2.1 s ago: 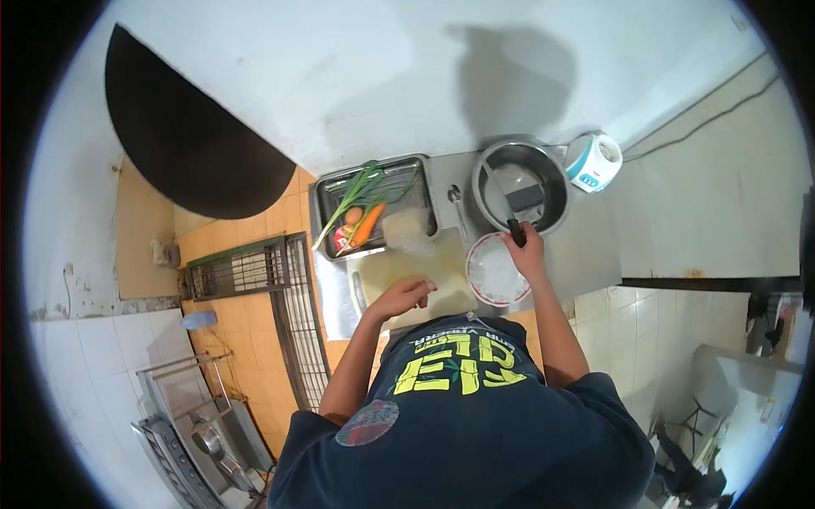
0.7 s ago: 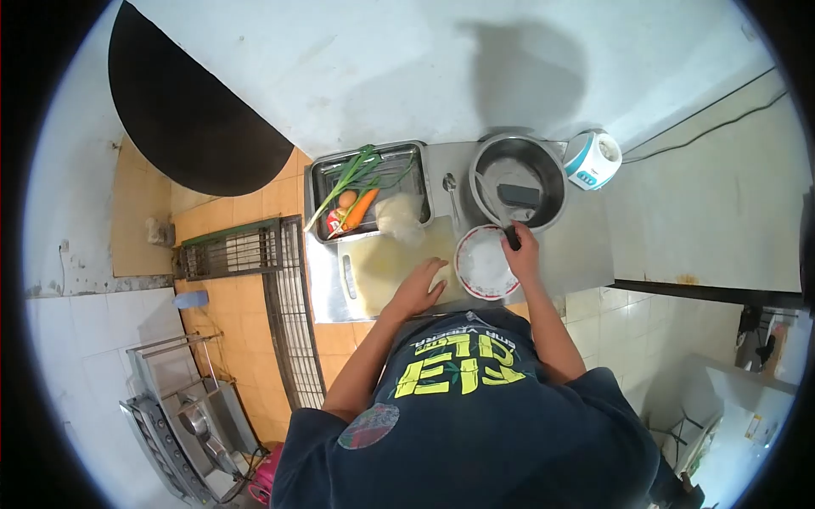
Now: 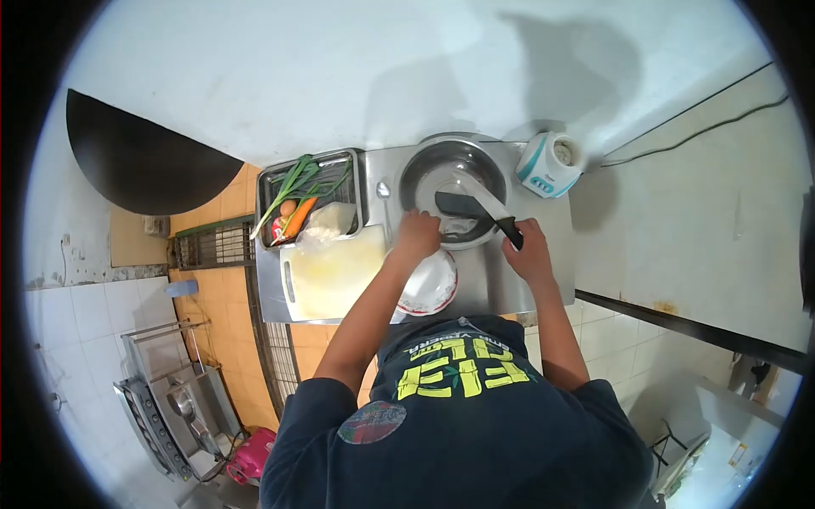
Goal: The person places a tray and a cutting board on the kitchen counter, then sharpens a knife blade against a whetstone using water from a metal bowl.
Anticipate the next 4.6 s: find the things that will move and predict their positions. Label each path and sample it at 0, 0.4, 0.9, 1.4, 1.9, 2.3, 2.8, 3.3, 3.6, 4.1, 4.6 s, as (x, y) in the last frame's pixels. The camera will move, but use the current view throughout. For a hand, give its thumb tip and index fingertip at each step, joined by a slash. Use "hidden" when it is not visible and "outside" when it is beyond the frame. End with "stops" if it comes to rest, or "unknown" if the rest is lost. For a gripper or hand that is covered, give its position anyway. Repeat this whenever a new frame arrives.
kitchen knife with black handle: (492, 206) (479, 184) (472, 190) (465, 202) (478, 217) (485, 181) (472, 199) (478, 201) (486, 206) (479, 210) (479, 206)
left hand: (439, 234)/(435, 227) (440, 212)/(426, 201) (429, 174)/(438, 177) (451, 190)/(454, 196) (439, 175)/(445, 179) (435, 181)/(440, 184) (455, 174)/(464, 183) (426, 178)/(431, 183) (461, 212)/(477, 187) (443, 219)/(456, 184) (451, 219)/(463, 185)
right hand: (505, 236)/(513, 228) (492, 197)/(499, 199) (487, 199)/(490, 206) (477, 211)/(471, 215) (495, 229)/(490, 231) (505, 192)/(506, 191) (489, 201)/(486, 208) (497, 205)/(493, 211) (499, 206)/(494, 214) (500, 218)/(494, 225) (499, 225)/(501, 210)

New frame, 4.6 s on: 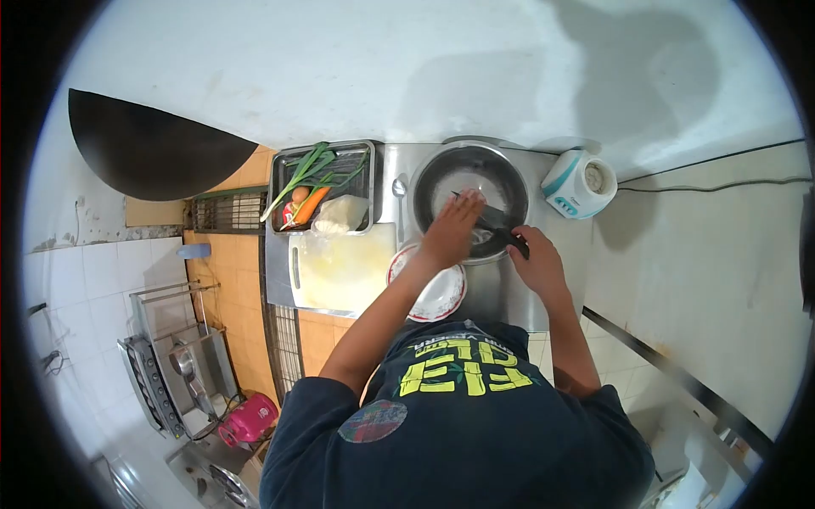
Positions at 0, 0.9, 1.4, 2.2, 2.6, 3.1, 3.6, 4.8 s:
left hand: (464, 233)/(481, 199) (448, 211)/(447, 184) (446, 181)/(456, 178) (462, 197)/(449, 184) (439, 177)/(452, 181) (482, 245)/(487, 222) (466, 203)/(455, 190) (485, 239)/(484, 202)
right hand: (512, 249)/(517, 233) (527, 265)/(531, 250) (528, 243)/(526, 245) (526, 252)/(523, 252) (514, 261)/(520, 245) (508, 261)/(510, 244) (517, 271)/(518, 253) (513, 246)/(511, 245)

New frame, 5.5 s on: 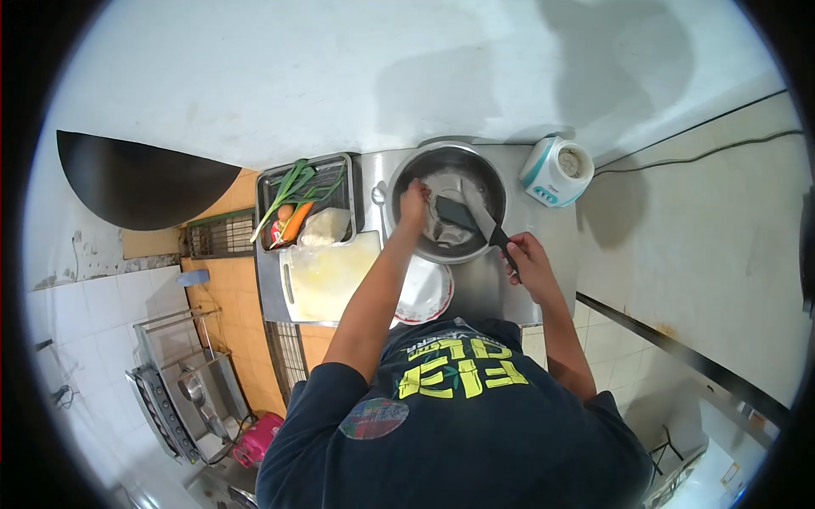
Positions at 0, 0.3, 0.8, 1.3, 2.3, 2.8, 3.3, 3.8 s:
kitchen knife with black handle: (488, 225) (475, 218) (476, 224) (492, 218) (472, 212) (442, 215) (463, 267) (450, 232)
grey and orange whetstone: (458, 214) (458, 214) (458, 214) (468, 220) (427, 219) (433, 225) (426, 215) (437, 228)
left hand: (417, 180)/(429, 187) (414, 185)/(436, 186) (455, 216)/(448, 198) (458, 229)/(465, 204) (410, 207)/(433, 208) (417, 207)/(433, 204) (407, 203)/(424, 196) (420, 212)/(436, 212)
right hand: (510, 245)/(508, 245) (493, 230)/(491, 231) (499, 239)/(496, 239) (513, 244)/(513, 241) (485, 238)/(485, 235) (462, 251)/(459, 228) (491, 294)/(486, 274) (473, 244)/(464, 251)

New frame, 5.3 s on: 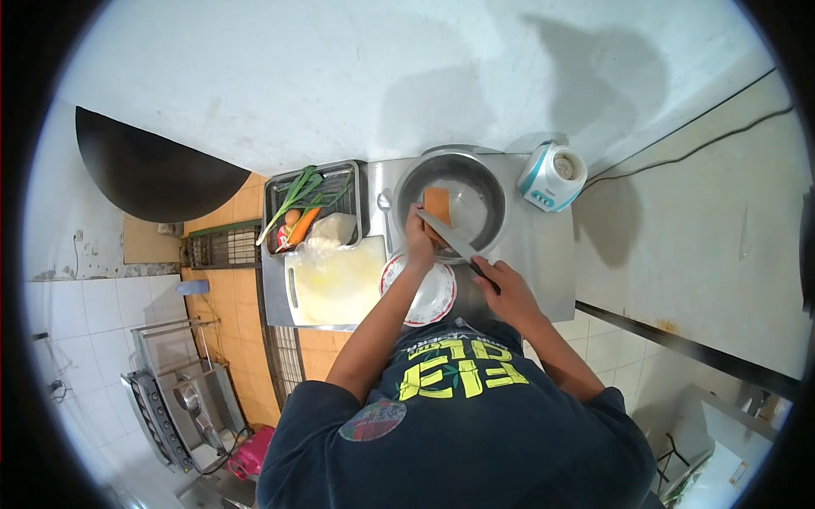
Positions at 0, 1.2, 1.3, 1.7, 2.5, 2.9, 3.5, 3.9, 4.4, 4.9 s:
kitchen knife with black handle: (458, 246) (474, 260) (481, 263) (453, 216) (487, 249) (459, 246) (480, 224) (448, 227) (497, 254) (445, 228)
right hand: (480, 282)/(476, 258) (498, 269)/(492, 274) (503, 276)/(498, 276) (471, 248)/(469, 224) (514, 261)/(503, 267) (482, 256)/(474, 265) (496, 258)/(495, 237) (468, 266)/(466, 241) (524, 282)/(520, 274) (464, 236)/(462, 250)

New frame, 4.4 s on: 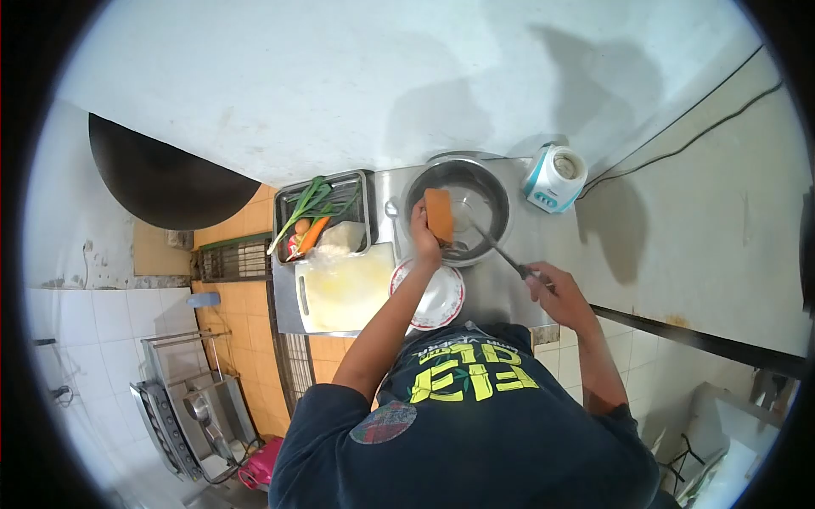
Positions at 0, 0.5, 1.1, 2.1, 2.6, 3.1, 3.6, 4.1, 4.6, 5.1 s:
kitchen knife with black handle: (502, 252) (450, 229) (491, 252) (495, 258) (529, 241) (490, 202) (504, 236) (478, 196) (485, 222) (498, 225)
grey and orange whetstone: (439, 215) (442, 226) (434, 221) (450, 211) (469, 213) (474, 208) (459, 197) (464, 203) (457, 203) (435, 201)
left hand: (422, 212)/(432, 199) (426, 221)/(434, 207) (420, 218)/(426, 204) (434, 208)/(444, 196) (455, 206)/(461, 193) (458, 202)/(462, 189) (446, 193)/(455, 180) (449, 197)/(454, 184) (441, 198)/(447, 185) (421, 199)/(429, 185)
right hand: (529, 278)/(525, 271) (469, 236)/(468, 251) (511, 268)/(509, 277) (513, 291)/(518, 273) (540, 278)/(549, 260) (500, 234)/(508, 215) (519, 273)/(525, 251) (496, 214)/(494, 232) (502, 238)/(503, 257) (516, 246)/(516, 243)

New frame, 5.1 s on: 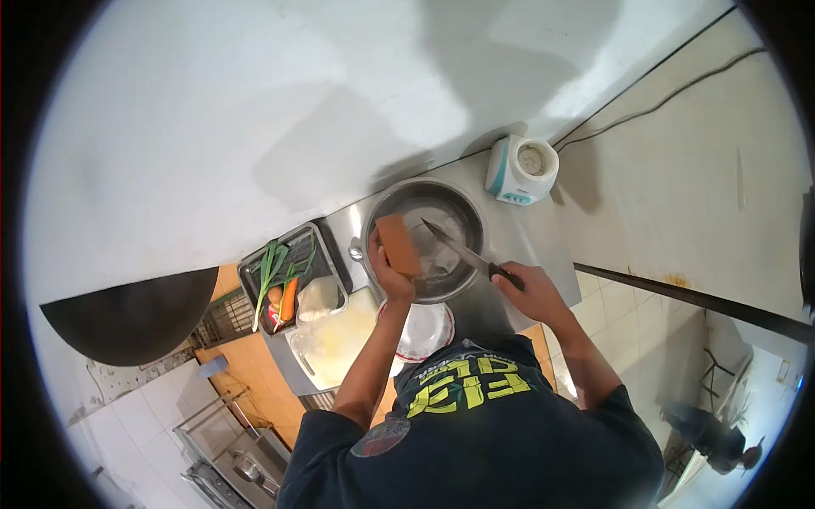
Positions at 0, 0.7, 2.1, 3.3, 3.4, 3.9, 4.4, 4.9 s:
kitchen knife with black handle: (472, 258) (412, 277) (407, 310) (416, 304) (429, 311) (466, 297) (416, 300) (468, 310)
grey and orange whetstone: (397, 244) (392, 265) (378, 294) (393, 284) (392, 285) (388, 275) (399, 284) (393, 283)
left hand: (382, 248)/(386, 227) (372, 271)/(373, 251) (361, 302)/(358, 277) (374, 292)/(373, 273) (372, 292)/(371, 271) (373, 280)/(373, 258) (379, 288)/(381, 267) (374, 285)/(376, 262)
right hand: (498, 279)/(497, 271) (446, 306)/(433, 284) (432, 316)/(436, 322) (457, 330)/(438, 311) (470, 336)/(451, 316) (504, 319)/(498, 312) (440, 304)/(445, 319) (495, 320)/(500, 328)

